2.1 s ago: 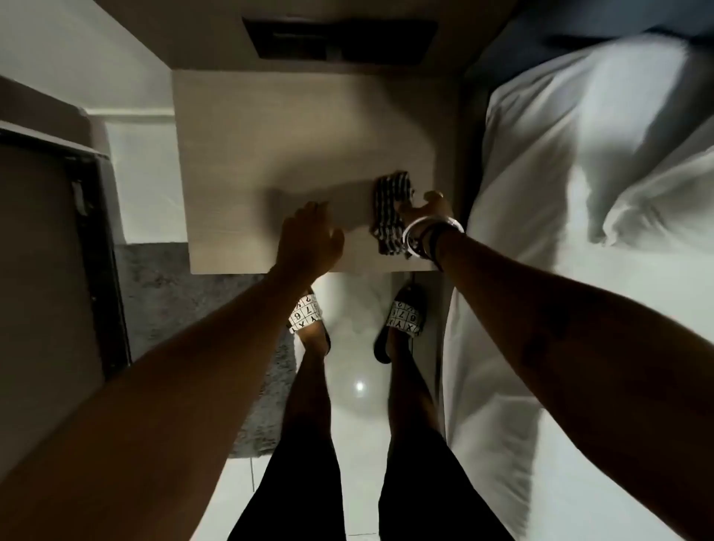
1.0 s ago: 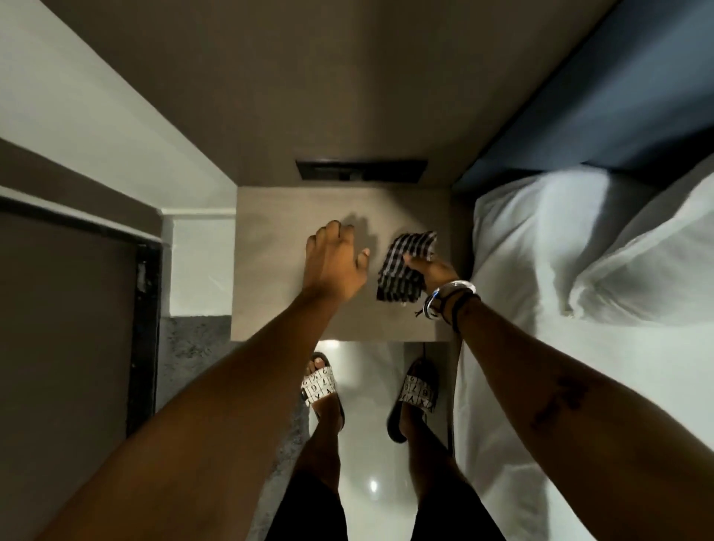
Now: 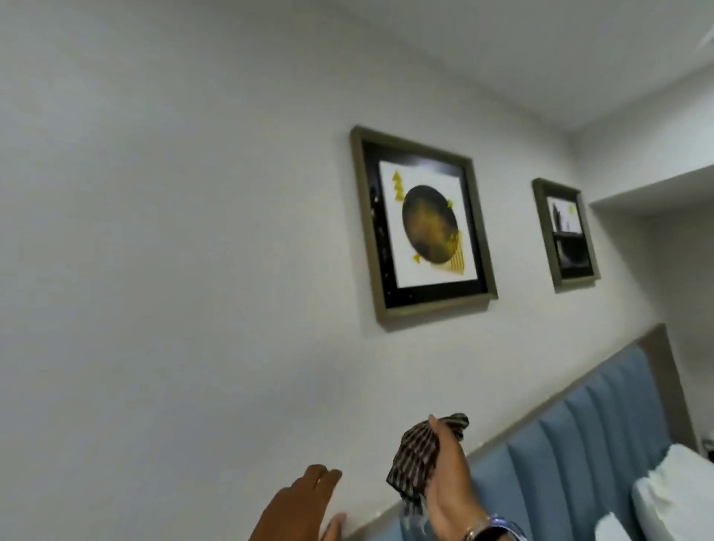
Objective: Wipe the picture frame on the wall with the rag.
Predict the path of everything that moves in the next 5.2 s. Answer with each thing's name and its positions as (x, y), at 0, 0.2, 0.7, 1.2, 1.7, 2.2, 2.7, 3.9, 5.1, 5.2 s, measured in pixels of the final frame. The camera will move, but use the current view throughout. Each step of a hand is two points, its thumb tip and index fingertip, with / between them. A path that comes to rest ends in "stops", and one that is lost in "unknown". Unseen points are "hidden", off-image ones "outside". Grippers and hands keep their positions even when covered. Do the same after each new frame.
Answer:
black and white checkered rag: (419, 456) (427, 357) (394, 227) (394, 218) (401, 234) (393, 203) (403, 242) (404, 250) (435, 303) (448, 302)
left hand: (350, 494)/(354, 454) (366, 427)/(365, 396) (349, 229)/(361, 186) (366, 191)/(363, 163) (367, 194)/(364, 163) (359, 195)/(364, 163) (356, 193)/(364, 164) (376, 220)/(365, 164) (379, 242)/(366, 176) (380, 241)/(367, 177)
right hand: (421, 418)/(410, 433) (420, 335)/(423, 335) (364, 223)/(376, 225) (354, 225)/(372, 209) (362, 251)/(375, 227) (360, 218)/(371, 195) (374, 273)/(377, 240) (373, 279)/(374, 249) (411, 330)/(416, 296) (421, 321)/(429, 300)

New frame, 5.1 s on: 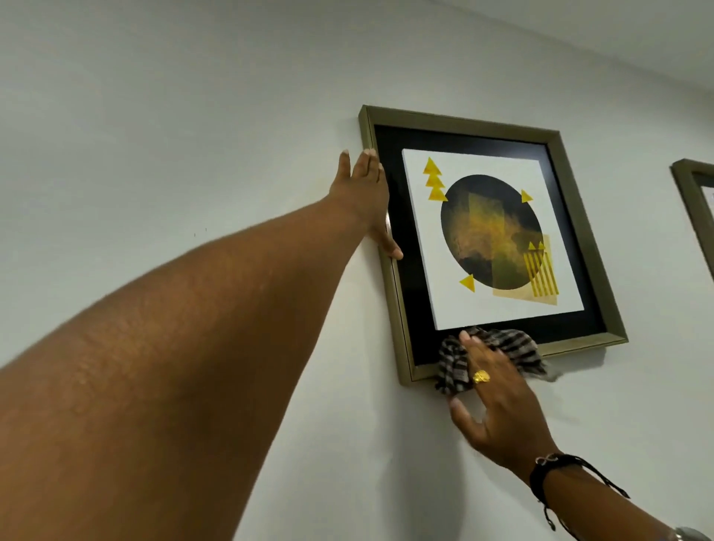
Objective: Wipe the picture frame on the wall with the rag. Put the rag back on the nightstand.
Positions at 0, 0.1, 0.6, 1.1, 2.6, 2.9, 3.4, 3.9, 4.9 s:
black and white checkered rag: (491, 357) (517, 354) (436, 363) (522, 353) (523, 361) (570, 347) (456, 375) (451, 380) hidden
left hand: (398, 255)/(378, 162) (399, 255)/(379, 163) (401, 255)/(379, 162) (401, 255)/(380, 162) (398, 255)/(378, 163) (398, 253)/(379, 163) (398, 254)/(378, 164) (398, 260)/(385, 199) unknown
right hand: (449, 398)/(461, 341) (470, 384)/(487, 347) (375, 374)/(416, 339) (471, 374)/(499, 361) (469, 391)/(495, 356) (517, 337)/(533, 349) (395, 386)/(431, 366) (410, 363)/(418, 393) unknown

